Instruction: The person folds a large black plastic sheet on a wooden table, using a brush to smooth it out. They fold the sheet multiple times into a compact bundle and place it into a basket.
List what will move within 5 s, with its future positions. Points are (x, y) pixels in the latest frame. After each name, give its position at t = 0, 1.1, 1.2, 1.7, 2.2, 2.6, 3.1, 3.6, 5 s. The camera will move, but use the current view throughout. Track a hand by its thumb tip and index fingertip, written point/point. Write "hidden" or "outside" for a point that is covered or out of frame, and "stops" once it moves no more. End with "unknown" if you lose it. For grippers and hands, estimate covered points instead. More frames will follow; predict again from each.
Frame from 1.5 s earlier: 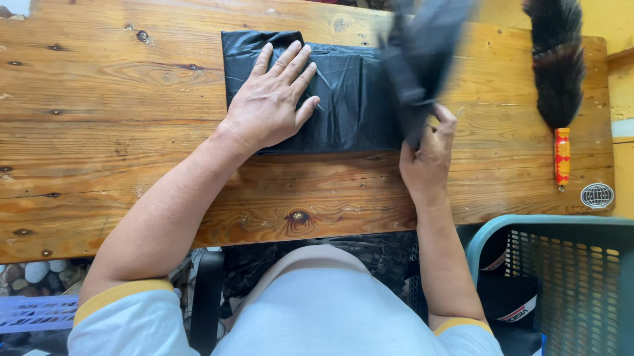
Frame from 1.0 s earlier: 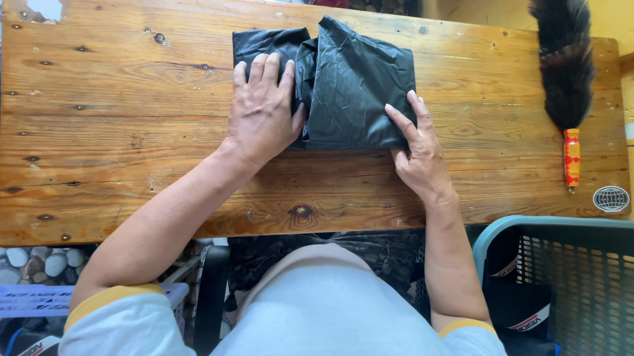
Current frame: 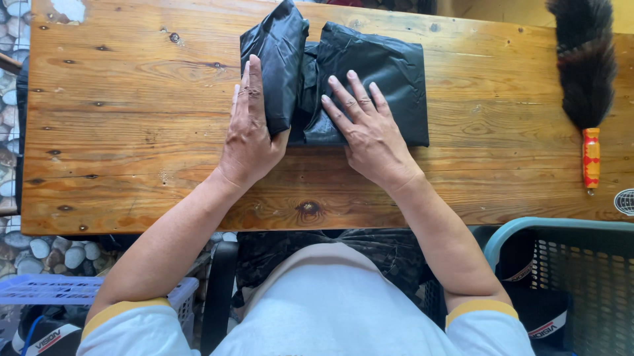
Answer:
black plastic sheet: (334, 84) (333, 84) (333, 85) (329, 85) (327, 86) (329, 84) (326, 86) (333, 82) (386, 93)
left hand: (281, 122)/(255, 65) (307, 141)/(299, 78) (305, 140)/(295, 76) (305, 139)/(291, 73) (329, 131)/(305, 81) (319, 107)/(308, 87) (316, 106)/(305, 84) (334, 132)/(312, 67) (342, 112)/(320, 78)
right hand: (353, 134)/(321, 97) (389, 139)/(416, 92) (391, 135)/(413, 92) (403, 139)/(392, 90) (379, 144)/(393, 91) (430, 70)/(416, 60) (412, 147)/(424, 97) (404, 141)/(409, 93) (468, 110)/(469, 113)

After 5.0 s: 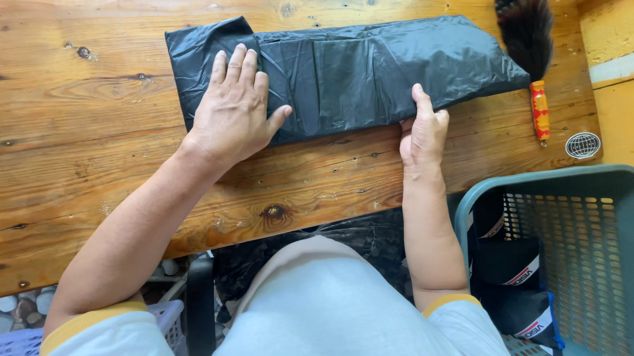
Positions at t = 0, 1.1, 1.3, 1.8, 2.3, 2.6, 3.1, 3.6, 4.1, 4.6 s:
black plastic sheet: (332, 82) (334, 81) (335, 79) (330, 77) (330, 75) (331, 77) (287, 80) (282, 87) (279, 82) (281, 79)
left hand: (289, 109)/(259, 76) (302, 106)/(299, 64) (302, 105)/(298, 64) (302, 104)/(297, 63) (302, 103)/(297, 62) (303, 104)/(298, 63) (303, 106)/(292, 73) (284, 143)/(284, 97) (203, 113)/(173, 68) (232, 111)/(199, 69)
right hand: (416, 87)/(418, 89) (420, 88)/(431, 81) (404, 90)/(418, 89) (379, 86)/(383, 90) (371, 91)/(379, 90) (377, 91)/(394, 84) (372, 102)/(355, 70) (378, 117)/(356, 74) (381, 120)/(357, 71) (377, 117)/(350, 71)

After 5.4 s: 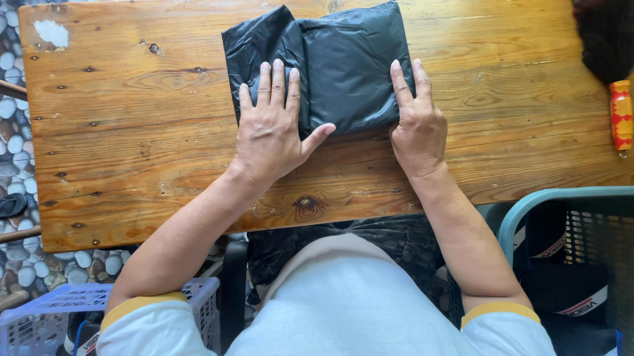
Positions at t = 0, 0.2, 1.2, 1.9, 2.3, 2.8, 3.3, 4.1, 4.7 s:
black plastic sheet: (317, 71) (317, 74) (312, 75) (316, 76) (304, 72) (267, 72) (278, 76) (253, 89) (224, 144)
left hand: (330, 121)/(293, 70) (310, 99)/(293, 68) (310, 102)/(292, 66) (310, 103)/(297, 59) (310, 103)/(297, 58) (254, 56)/(225, 30) (257, 68)/(229, 42) (229, 101)/(208, 96) (141, 99)/(141, 86)
right hand: (416, 117)/(395, 64) (418, 119)/(396, 64) (336, 83)/(345, 39) (421, 68)/(393, 62) (312, 116)/(335, 79) (301, 142)/(257, 93) (303, 62)/(323, 70) (292, 89)/(310, 53) (200, 99)/(208, 84)

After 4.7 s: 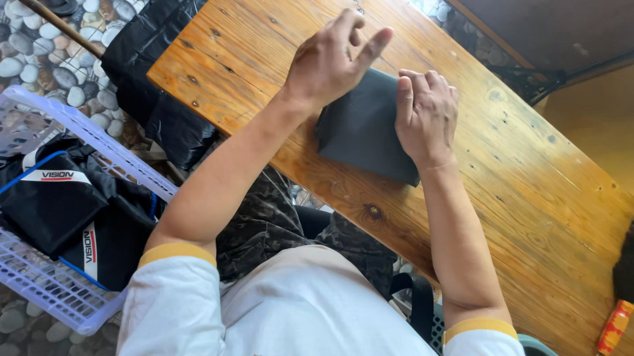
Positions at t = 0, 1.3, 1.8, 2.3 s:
black plastic sheet: (371, 124) (335, 121) (354, 113) (369, 107)
left hand: (390, 51)/(363, 36) (260, 101)/(284, 81) (111, 234)/(130, 211) (122, 224)/(136, 217)
right hand: (404, 83)/(399, 75) (343, 49)/(359, 49) unknown

